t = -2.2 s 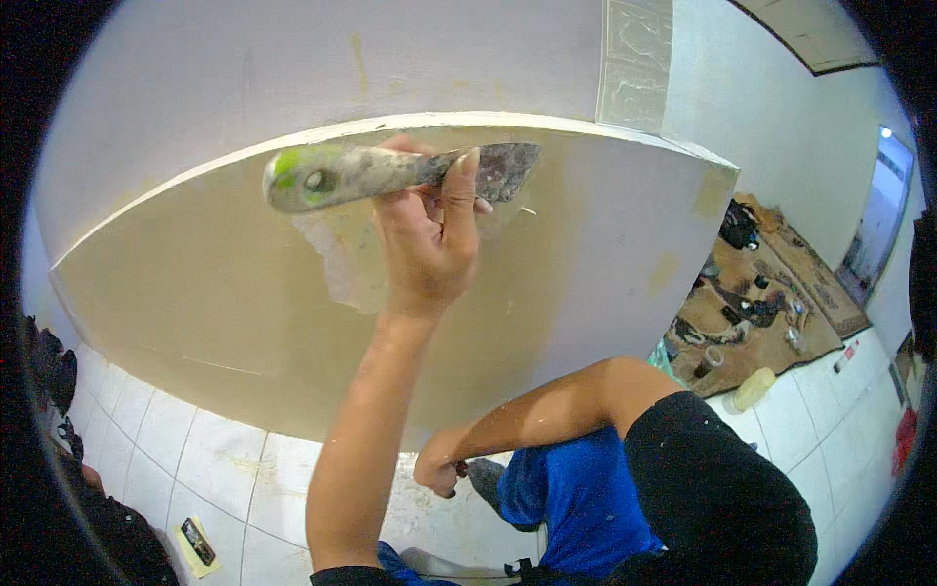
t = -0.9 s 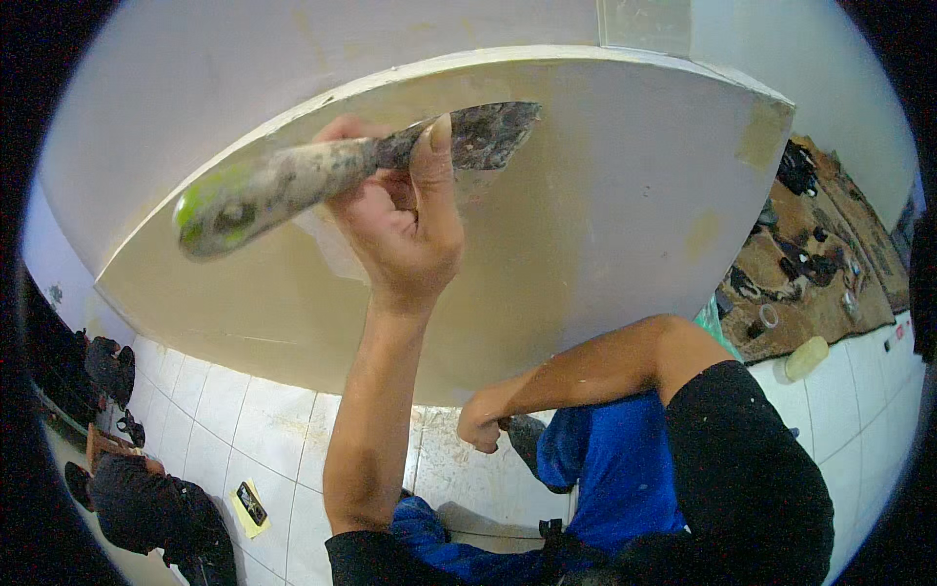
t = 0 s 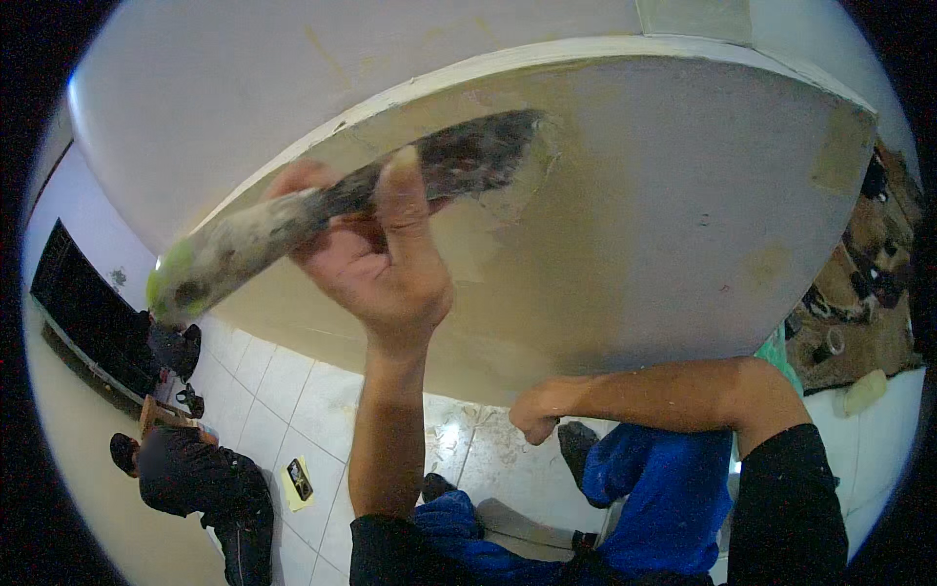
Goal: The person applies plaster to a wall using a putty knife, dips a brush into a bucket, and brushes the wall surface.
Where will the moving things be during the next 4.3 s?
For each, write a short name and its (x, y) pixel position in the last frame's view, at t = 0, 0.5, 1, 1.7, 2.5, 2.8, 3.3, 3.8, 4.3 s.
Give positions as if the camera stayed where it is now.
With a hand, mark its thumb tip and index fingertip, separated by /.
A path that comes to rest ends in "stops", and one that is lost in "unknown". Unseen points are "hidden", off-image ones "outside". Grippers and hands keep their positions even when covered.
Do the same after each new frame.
putty knife with a green and grey handle: (334, 202) (352, 211) (338, 156) (375, 204) (623, 16) outside outside (647, 30) (629, 78)
left hand: (391, 169)/(313, 162) (391, 171)/(303, 161) (413, 128)/(332, 108) (461, 179)/(366, 144) (578, 86)/(569, 56) (527, 109)/(531, 73) (477, 134)/(475, 126) (510, 154)/(497, 142) (514, 181)/(513, 166)
right hand: (541, 438)/(541, 432) (531, 433)/(528, 432) (533, 418)/(540, 415) (525, 424)/(535, 417) (644, 144)/(653, 95) (635, 109)/(645, 70) (584, 101)/(572, 70) (611, 125)/(595, 100) (627, 155)/(620, 140)

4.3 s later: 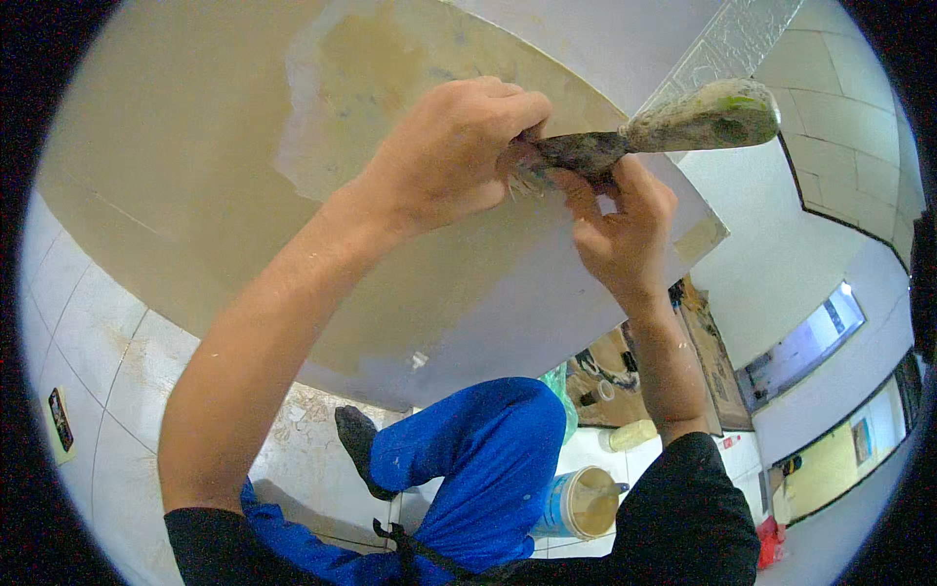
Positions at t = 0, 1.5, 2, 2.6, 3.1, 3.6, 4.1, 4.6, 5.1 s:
putty knife with a green and grey handle: (632, 139) (625, 143) (590, 118) (536, 112) (522, 135) (531, 165) (503, 204) (491, 189) (606, 160)
left hand: (513, 140)/(534, 131) (509, 125)/(511, 123) (502, 133)/(502, 126) (454, 144)/(469, 137) (443, 153)/(462, 141) (448, 175)/(462, 163) (432, 206)/(451, 195) (423, 204)/(443, 197) (496, 162)/(497, 160)
right hand: (577, 174)/(583, 163) (556, 179)/(561, 161) (553, 177)/(563, 158) (513, 168)/(522, 145) (520, 185)/(514, 153) (513, 205)/(516, 190) (494, 236)/(494, 212) (483, 236)/(482, 205) (548, 198)/(552, 174)

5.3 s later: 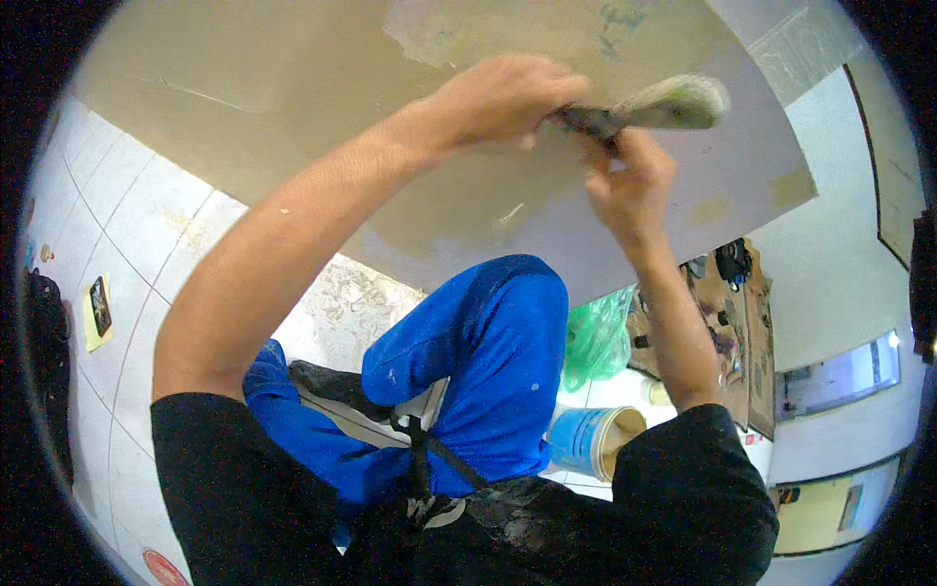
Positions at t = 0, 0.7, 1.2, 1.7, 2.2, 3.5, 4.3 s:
putty knife with a green and grey handle: (622, 116) (652, 102) (643, 100) (636, 123) (705, 161) (642, 91) (622, 70)
left hand: (540, 112)/(577, 98) (565, 98)/(595, 84) (555, 100)/(583, 88) (553, 108)/(572, 98) (601, 87)/(611, 86) (191, 201)/(181, 209) (254, 195)/(244, 196)
right hand: (600, 140)/(603, 123) (621, 128)/(624, 121) (619, 129)/(622, 127) (606, 139)/(609, 137) (701, 155)/(705, 124) (783, 114)/(722, 146) (748, 69)/(731, 119)

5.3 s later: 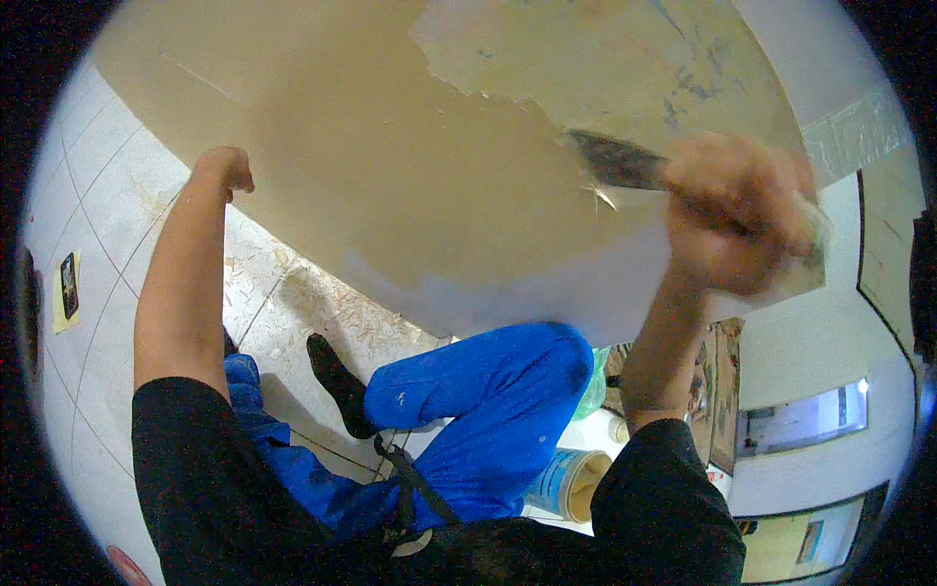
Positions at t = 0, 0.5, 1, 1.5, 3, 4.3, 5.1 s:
putty knife with a green and grey handle: (676, 176) (621, 224) (699, 247) (562, 252) (331, 302) (419, 438) (417, 439)
left hand: (245, 191)/(231, 188) (252, 188)/(235, 189) (256, 198)/(241, 199) (284, 257)/(263, 253) (380, 377)/(387, 324) (405, 378)/(422, 355) (274, 285)/(242, 268)
right hand: (771, 193)/(758, 219) (638, 220)/(642, 234) (758, 314)/(744, 300) (542, 245)/(555, 258) (279, 357)/(279, 352) (409, 501)/(396, 490) (407, 494)/(397, 486)

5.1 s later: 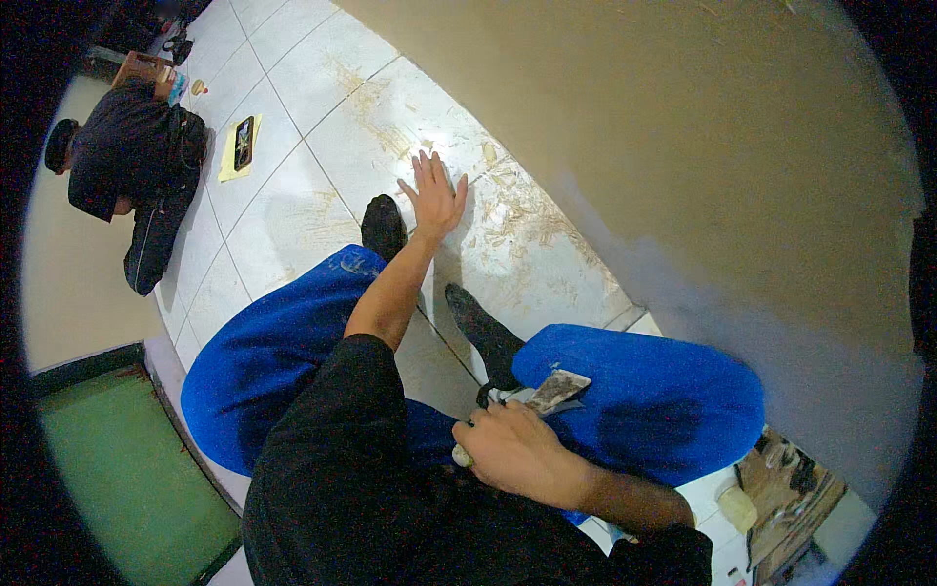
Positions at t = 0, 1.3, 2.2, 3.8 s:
left hand: (464, 179)/(431, 155) (419, 168)/(391, 156) (445, 202)/(407, 182) (515, 233)/(493, 199)

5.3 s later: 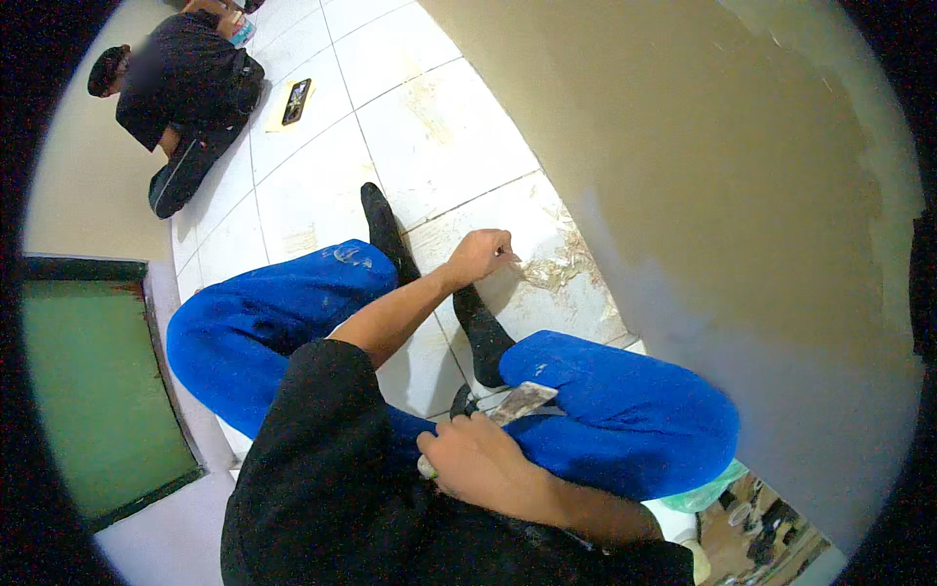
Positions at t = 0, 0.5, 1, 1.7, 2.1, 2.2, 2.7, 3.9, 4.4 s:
putty knife with a green and grey handle: (493, 419) (496, 406) (491, 407) (501, 380) (507, 376) (506, 376) (508, 381) stops
left hand: (513, 258)/(504, 250) (447, 168)/(447, 168) (384, 240)/(388, 228) (399, 277)/(399, 245) (422, 317)/(419, 279) (420, 303)/(417, 266) (444, 269)/(442, 231) (448, 236)/(442, 203) (446, 226)/(445, 196)
right hand: (444, 472)/(439, 453) (442, 449)/(441, 436) (438, 452)/(437, 438) (442, 418)/(456, 405) (444, 408)/(460, 396) (444, 408)/(458, 396) (456, 419)/(457, 396) (445, 416)/(454, 400) (459, 427)/(460, 399)

